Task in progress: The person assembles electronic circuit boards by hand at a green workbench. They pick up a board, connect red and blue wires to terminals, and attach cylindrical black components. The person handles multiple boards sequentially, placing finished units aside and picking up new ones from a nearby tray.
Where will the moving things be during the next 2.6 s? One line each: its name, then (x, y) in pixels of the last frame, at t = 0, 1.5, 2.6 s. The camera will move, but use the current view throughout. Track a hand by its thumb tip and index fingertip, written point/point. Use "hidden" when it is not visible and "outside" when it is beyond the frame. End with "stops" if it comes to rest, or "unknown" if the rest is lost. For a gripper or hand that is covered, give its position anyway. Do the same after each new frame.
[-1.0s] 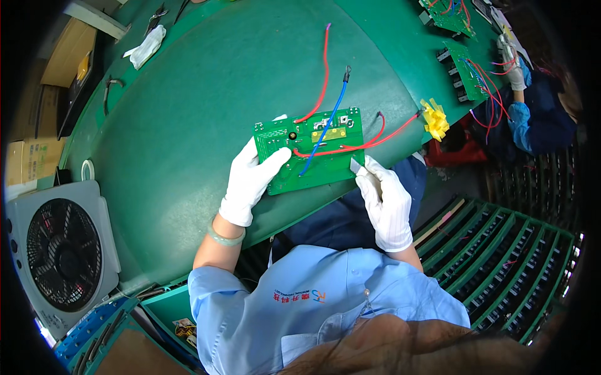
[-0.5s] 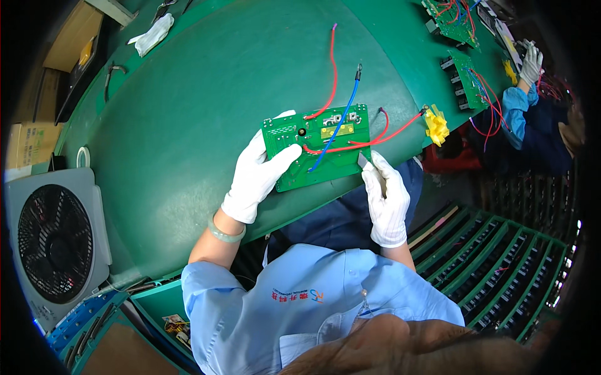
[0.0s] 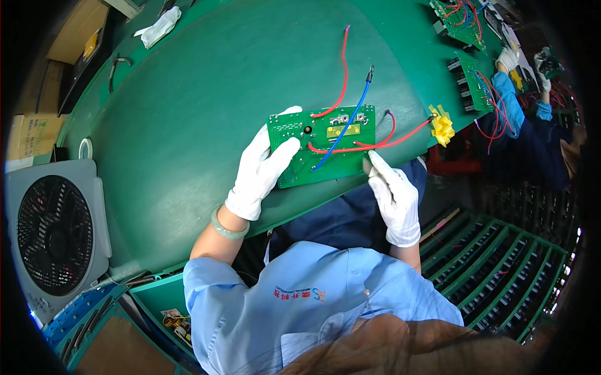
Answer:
small flat metal blade: (367, 165) (378, 171) (366, 150)
left hand: (294, 144)/(297, 118) (257, 125)/(297, 116) (296, 142)/(294, 116)
right hand: (371, 179)/(375, 154) (363, 175)/(373, 149) (379, 164)/(382, 141)

